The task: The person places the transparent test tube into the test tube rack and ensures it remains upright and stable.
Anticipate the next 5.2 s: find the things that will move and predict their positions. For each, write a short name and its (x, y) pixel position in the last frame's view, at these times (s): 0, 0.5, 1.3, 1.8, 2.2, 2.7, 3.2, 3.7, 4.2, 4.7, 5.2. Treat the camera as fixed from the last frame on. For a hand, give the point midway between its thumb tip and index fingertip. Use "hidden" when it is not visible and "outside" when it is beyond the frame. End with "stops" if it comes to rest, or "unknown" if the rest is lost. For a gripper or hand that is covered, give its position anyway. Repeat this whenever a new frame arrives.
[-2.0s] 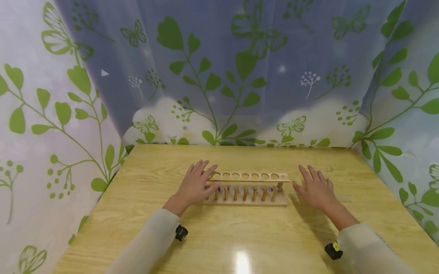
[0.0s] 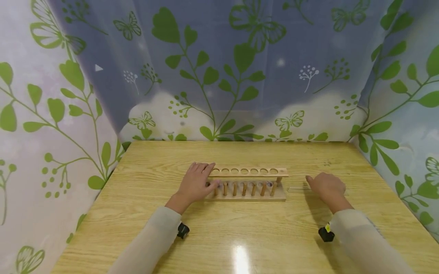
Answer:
transparent glass test tube: (318, 190) (318, 188) (317, 183) (313, 173) (308, 168) (307, 165) (305, 159) (305, 150) (306, 145) (308, 142) (302, 142)
right hand: (307, 185) (312, 186) (310, 185) (307, 173) (302, 167) (302, 159) (299, 152) (297, 150) (301, 146) (302, 142) (298, 141)

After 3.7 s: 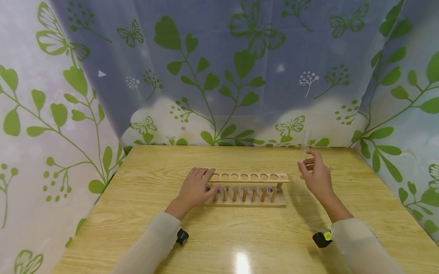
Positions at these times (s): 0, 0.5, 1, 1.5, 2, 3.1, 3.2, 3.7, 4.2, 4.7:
transparent glass test tube: (305, 155) (307, 150) (308, 147) (302, 147) (297, 146) (287, 152) (287, 152) (282, 156) (280, 160) (278, 161)
right hand: (298, 155) (301, 150) (303, 147) (298, 146) (291, 148) (283, 151) (282, 152) (279, 156) (277, 158) (275, 159)

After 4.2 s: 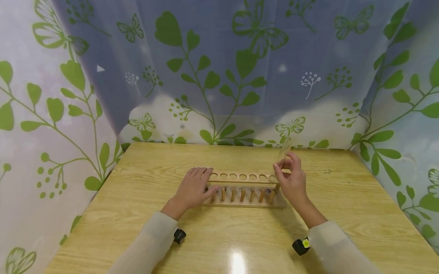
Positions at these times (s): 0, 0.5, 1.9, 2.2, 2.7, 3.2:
transparent glass test tube: (280, 161) (278, 163) (276, 168) (276, 168) (274, 169) hidden
right hand: (277, 159) (275, 160) (271, 164) (271, 166) (270, 169) unknown

